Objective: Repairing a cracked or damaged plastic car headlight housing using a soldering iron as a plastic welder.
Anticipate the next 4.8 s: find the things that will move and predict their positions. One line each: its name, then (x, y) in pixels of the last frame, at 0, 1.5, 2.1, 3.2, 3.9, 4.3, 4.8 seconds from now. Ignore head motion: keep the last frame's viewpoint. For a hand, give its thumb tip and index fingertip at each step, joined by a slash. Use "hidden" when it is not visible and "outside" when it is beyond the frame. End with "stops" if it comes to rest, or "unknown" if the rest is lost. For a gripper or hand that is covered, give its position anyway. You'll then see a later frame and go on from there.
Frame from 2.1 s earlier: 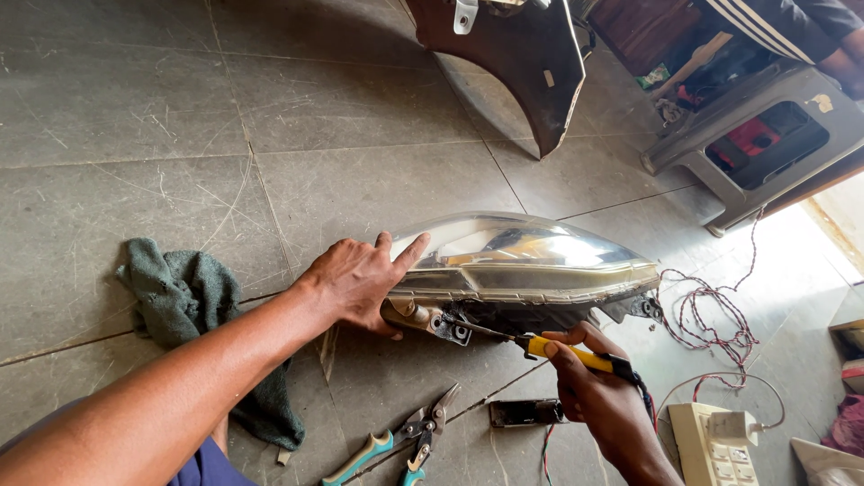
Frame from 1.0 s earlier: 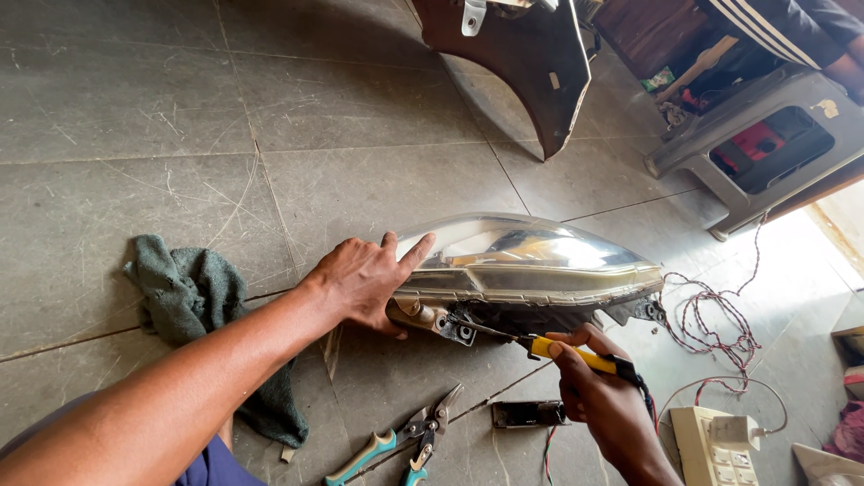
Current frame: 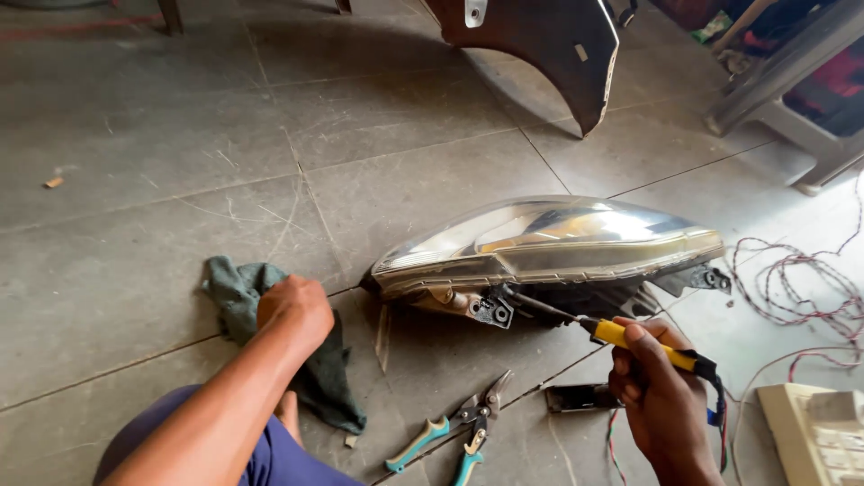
yellow soldering iron: (618, 335) (607, 336) (593, 319) (592, 336) (592, 331) (594, 319) (591, 306)
dark green cloth: (277, 331) (409, 331) (393, 325) stops
car headlight assembly: (547, 259) (545, 246) (525, 247) stops
left hand: (318, 314)/(313, 306) (465, 308)/(481, 301) (465, 304)/(486, 309) (464, 307)/(470, 298) stops
right hand: (636, 331)/(617, 328) (629, 329)/(611, 329) (604, 306)/(591, 318) (601, 326)/(591, 333) (603, 316)/(592, 332) (609, 303)/(597, 324) (603, 290)/(590, 311)

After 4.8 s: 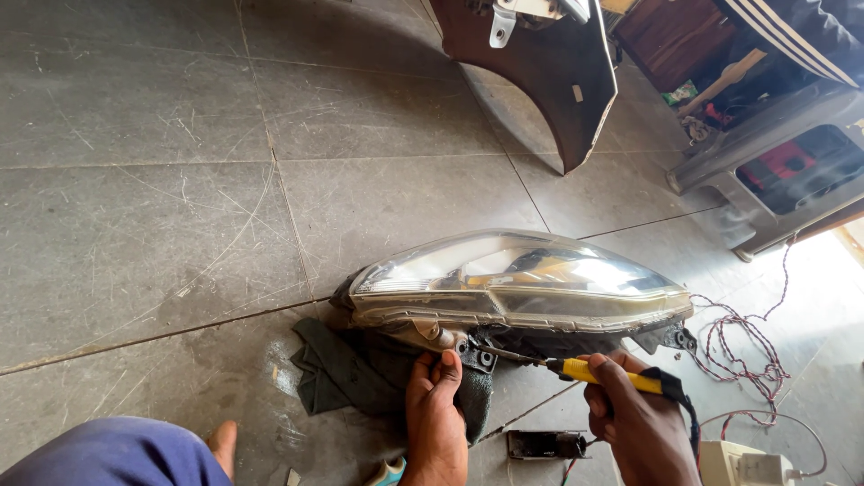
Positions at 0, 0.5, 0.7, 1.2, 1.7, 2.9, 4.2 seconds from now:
yellow soldering iron: (583, 369) (585, 383) (579, 394) (582, 387) (579, 389) (587, 361) (582, 337)
right hand: (599, 355)/(580, 372) (602, 372)/(583, 381) (598, 385)/(582, 390) (600, 372)/(579, 387) (596, 378)/(578, 387) (604, 345)/(587, 362) (592, 323)/(581, 334)

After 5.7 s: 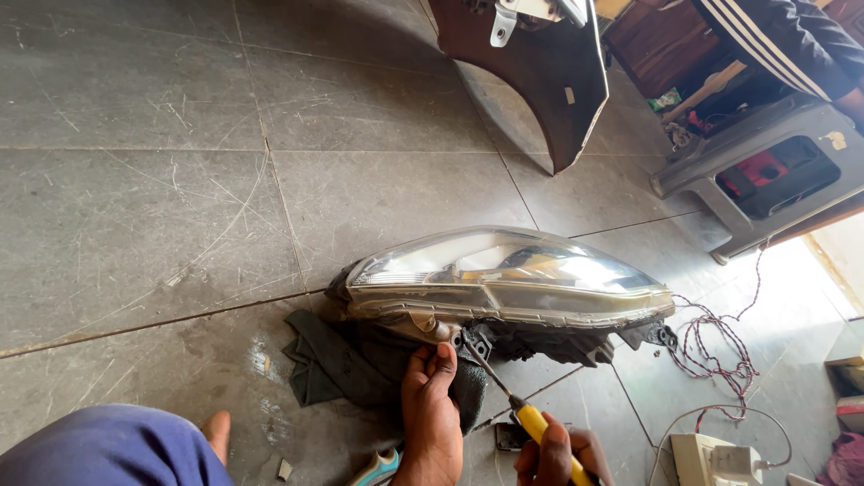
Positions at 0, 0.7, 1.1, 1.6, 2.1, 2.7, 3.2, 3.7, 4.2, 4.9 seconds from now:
yellow soldering iron: (537, 427) (551, 417) (550, 412) (551, 410) (553, 415) (573, 380) (585, 350) (575, 373) (549, 418) (558, 401)
right hand: (557, 421)/(543, 429) (577, 409)/(561, 421) (577, 403)/(559, 420) (578, 400)/(557, 420) (584, 405)/(559, 419) (596, 366)/(577, 383) (605, 329)/(594, 358) (593, 364)/(576, 377) (573, 413)/(556, 419) (584, 390)/(559, 402)

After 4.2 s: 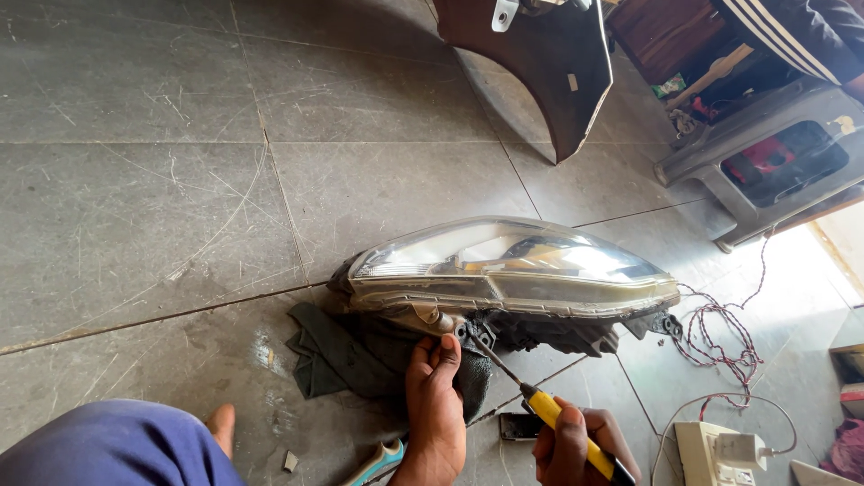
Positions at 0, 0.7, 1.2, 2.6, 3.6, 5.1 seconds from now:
yellow soldering iron: (549, 410) (558, 394) (579, 362) (568, 402) (641, 436) (605, 416)
left hand: (446, 336)/(450, 328) (447, 336)/(451, 327) (450, 336)/(455, 328) (447, 336)/(452, 326) (446, 338)/(452, 331) (446, 334)/(471, 334)
right hand: (574, 405)/(556, 412) (585, 382)/(559, 395) (598, 347)/(584, 371) (589, 390)/(564, 399) (644, 429)/(639, 427) (490, 324)/(498, 311)

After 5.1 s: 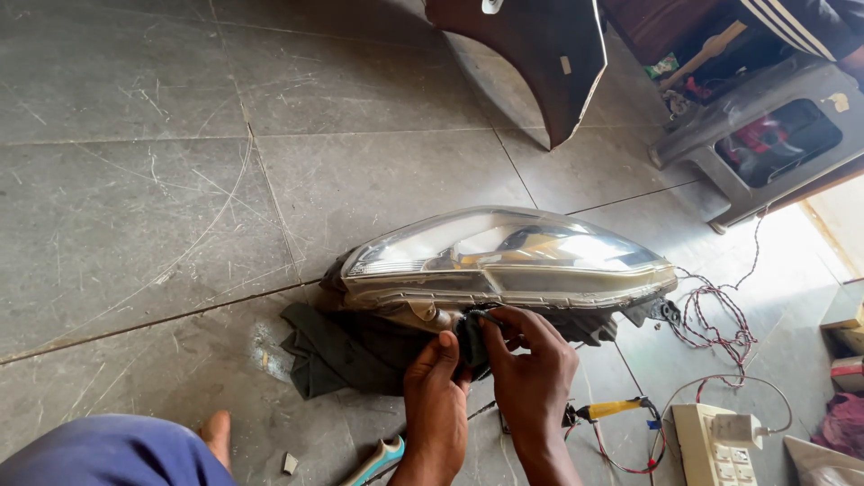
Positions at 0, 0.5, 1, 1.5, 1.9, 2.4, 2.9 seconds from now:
left hand: (443, 332)/(468, 332) (446, 334)/(466, 331) (435, 328)/(464, 319) (440, 333)/(461, 325) (440, 333)/(464, 330) (453, 355)/(463, 336) (438, 337)/(455, 330)
right hand: (488, 323)/(496, 309) (472, 342)/(469, 313) (468, 355)/(467, 321) (488, 343)/(490, 323) (488, 342)/(493, 324) (469, 349)/(469, 327) (481, 337)/(480, 320)

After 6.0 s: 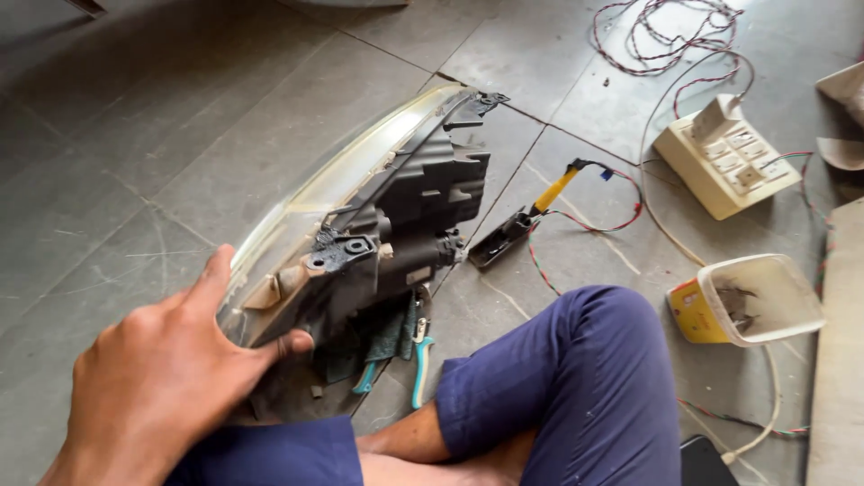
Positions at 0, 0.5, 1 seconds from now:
car headlight assembly: (358, 236) (307, 272) (312, 269)
left hand: (306, 340)/(214, 247) (258, 376)/(134, 324) (256, 378)/(134, 302)

